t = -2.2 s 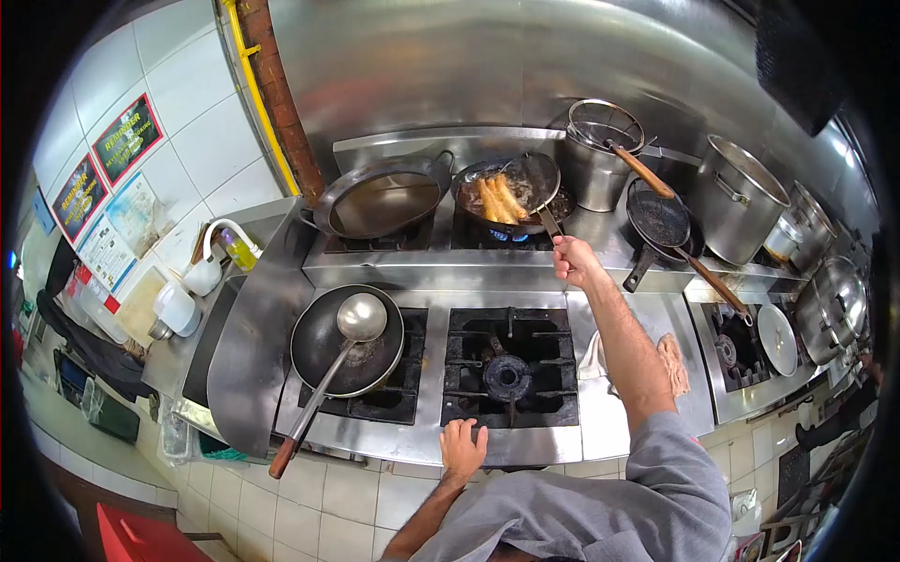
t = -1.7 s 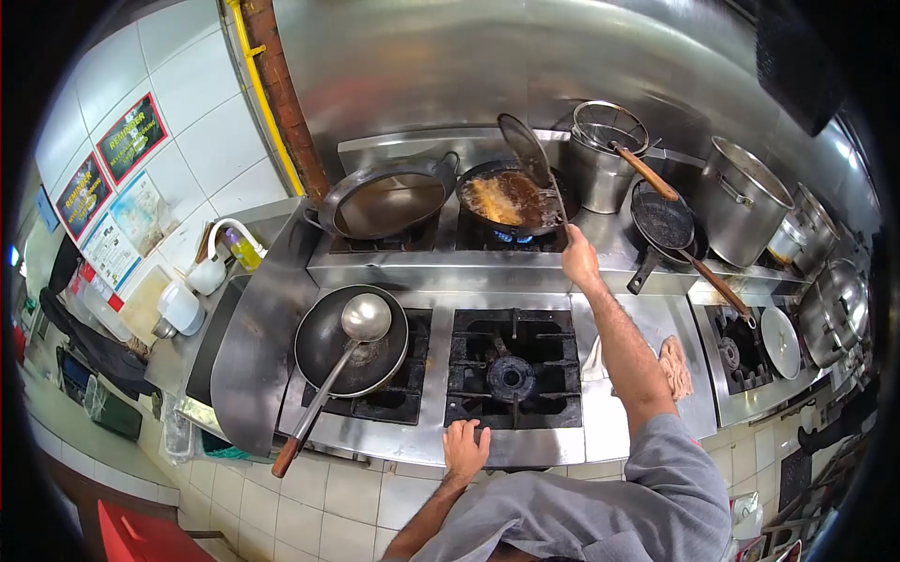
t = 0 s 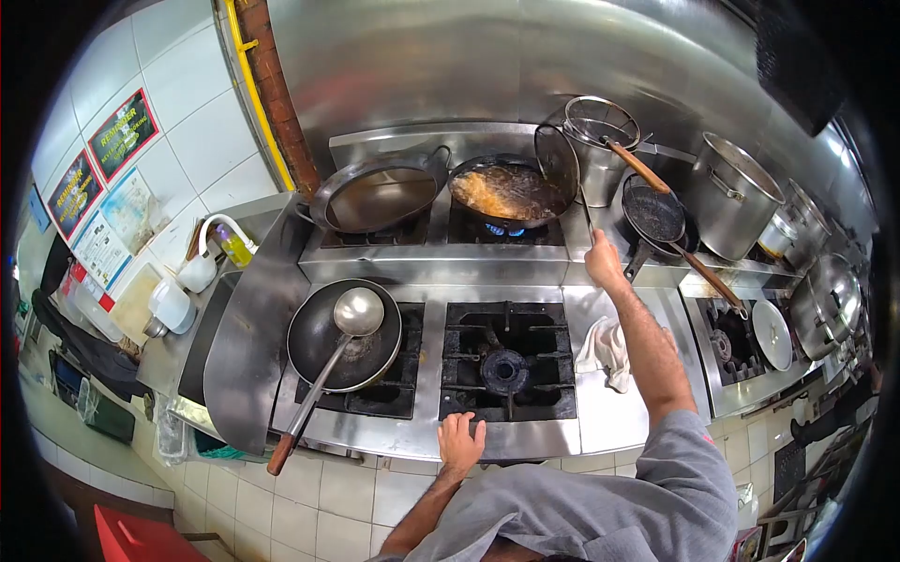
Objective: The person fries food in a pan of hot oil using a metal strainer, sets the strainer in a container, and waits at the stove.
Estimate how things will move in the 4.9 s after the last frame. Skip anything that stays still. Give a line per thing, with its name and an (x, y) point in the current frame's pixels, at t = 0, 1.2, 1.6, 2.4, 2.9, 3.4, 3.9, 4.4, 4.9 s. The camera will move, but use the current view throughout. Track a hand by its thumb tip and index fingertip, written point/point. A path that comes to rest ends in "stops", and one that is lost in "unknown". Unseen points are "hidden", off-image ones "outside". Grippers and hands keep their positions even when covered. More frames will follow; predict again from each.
metal mesh strainer with wire handle: (558, 166) (534, 148) (556, 170) (518, 175) (515, 154) (524, 162) (542, 155) (540, 161) (509, 162)
right hand: (593, 250)/(592, 237) (560, 240)/(561, 224) (598, 248)/(595, 230) (535, 235)/(540, 233) (566, 255)/(564, 237) (587, 274)/(584, 254) (596, 264)/(595, 248) (567, 244)/(567, 230) (535, 240)/(535, 228)

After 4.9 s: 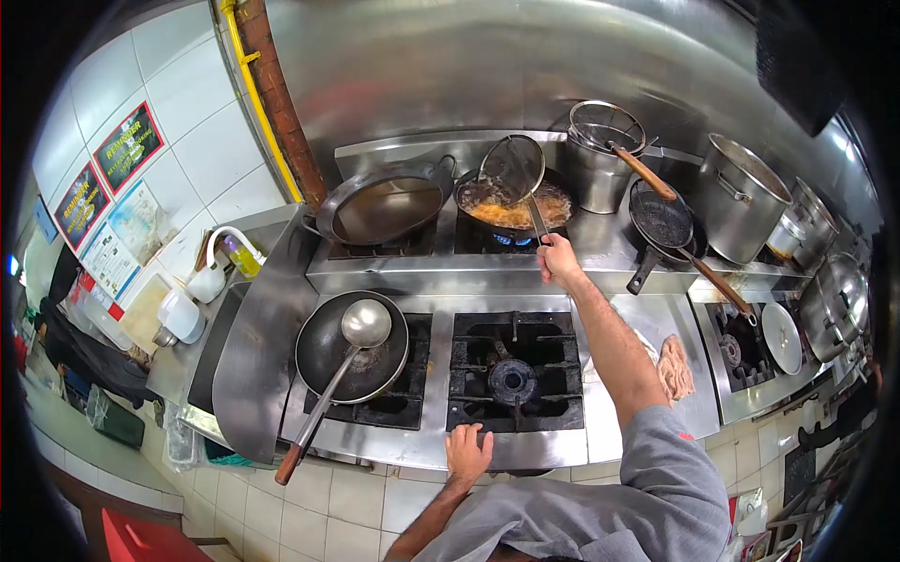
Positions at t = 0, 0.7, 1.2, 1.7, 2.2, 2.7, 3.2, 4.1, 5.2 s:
metal mesh strainer with wire handle: (513, 171) (522, 178) (555, 170) (550, 170) (545, 170) (560, 204) (665, 228) stops
right hand: (540, 250)/(541, 238) (578, 287)/(577, 268) (594, 263)/(593, 247) (575, 266)/(579, 249) (566, 265)/(570, 251) (596, 293)/(597, 289) (672, 308)/(674, 306) (616, 424)/(618, 416) (588, 439)/(588, 435)

